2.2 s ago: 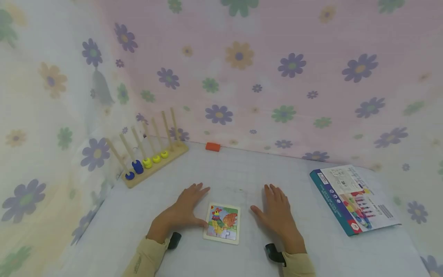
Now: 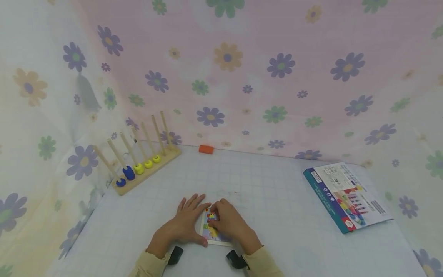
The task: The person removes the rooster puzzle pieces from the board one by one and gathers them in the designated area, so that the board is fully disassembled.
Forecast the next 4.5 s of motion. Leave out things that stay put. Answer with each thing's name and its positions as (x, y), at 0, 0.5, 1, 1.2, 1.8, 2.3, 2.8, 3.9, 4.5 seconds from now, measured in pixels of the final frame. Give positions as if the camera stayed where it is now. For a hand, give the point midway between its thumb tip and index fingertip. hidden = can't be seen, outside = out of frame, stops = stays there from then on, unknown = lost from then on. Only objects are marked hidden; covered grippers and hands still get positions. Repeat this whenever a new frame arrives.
rooster head puzzle piece: (211, 215) (211, 215) (211, 215) (211, 215) (212, 214) (211, 214) (210, 214) (218, 187) (216, 167)
right hand: (214, 219) (215, 217) (214, 217) (214, 219) (214, 218) (214, 218) (214, 220) (222, 192) (220, 169)

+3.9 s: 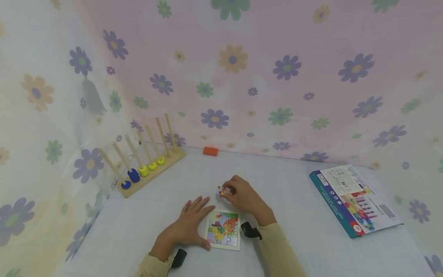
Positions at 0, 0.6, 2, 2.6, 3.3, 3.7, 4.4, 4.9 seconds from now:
rooster head puzzle piece: (223, 190) (221, 169) stops
right hand: (226, 194) (225, 171) (226, 184) (229, 221) stops

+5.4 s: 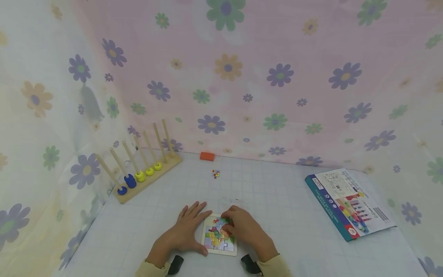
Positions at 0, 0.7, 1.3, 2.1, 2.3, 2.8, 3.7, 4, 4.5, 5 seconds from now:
light blue puzzle piece: (221, 222) (220, 222) (229, 191) (225, 176) stops
right hand: (225, 225) (225, 222) (234, 192) (232, 177) (232, 176) (232, 175) (234, 176) (235, 181) (234, 207) (235, 229)

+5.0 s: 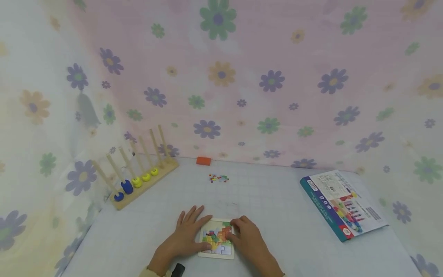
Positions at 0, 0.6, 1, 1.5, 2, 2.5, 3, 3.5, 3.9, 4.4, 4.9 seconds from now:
green and orange puzzle piece: (227, 227) (227, 227) (226, 227) (226, 227) (226, 227) (226, 227) (227, 227) (227, 226) (227, 226) (227, 226) (239, 199)
right hand: (232, 232) (233, 233) (232, 234) (232, 233) (231, 233) (230, 233) (231, 232) (229, 231) (232, 229) (231, 227) (244, 200)

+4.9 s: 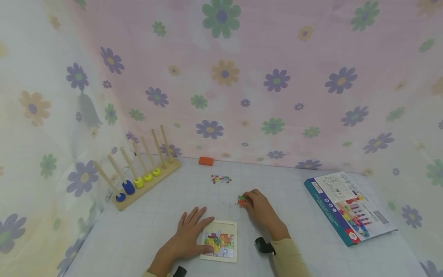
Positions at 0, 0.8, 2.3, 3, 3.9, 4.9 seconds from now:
green and orange puzzle piece: (242, 201) (237, 180) stops
right hand: (247, 202) (241, 180) (240, 203) (223, 227) (213, 243) (215, 240)

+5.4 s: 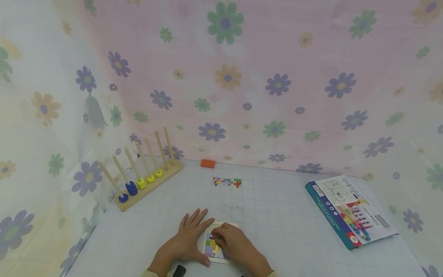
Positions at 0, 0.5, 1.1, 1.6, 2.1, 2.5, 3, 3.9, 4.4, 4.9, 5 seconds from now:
green and yellow puzzle piece: (213, 240) (212, 241) (212, 240) (213, 239) (214, 233) (217, 202) (216, 192) stops
right hand: (216, 240) (217, 238) (218, 239) (218, 238) (219, 230) (223, 202) (222, 192) (224, 194) (224, 218) (222, 242) (222, 243)

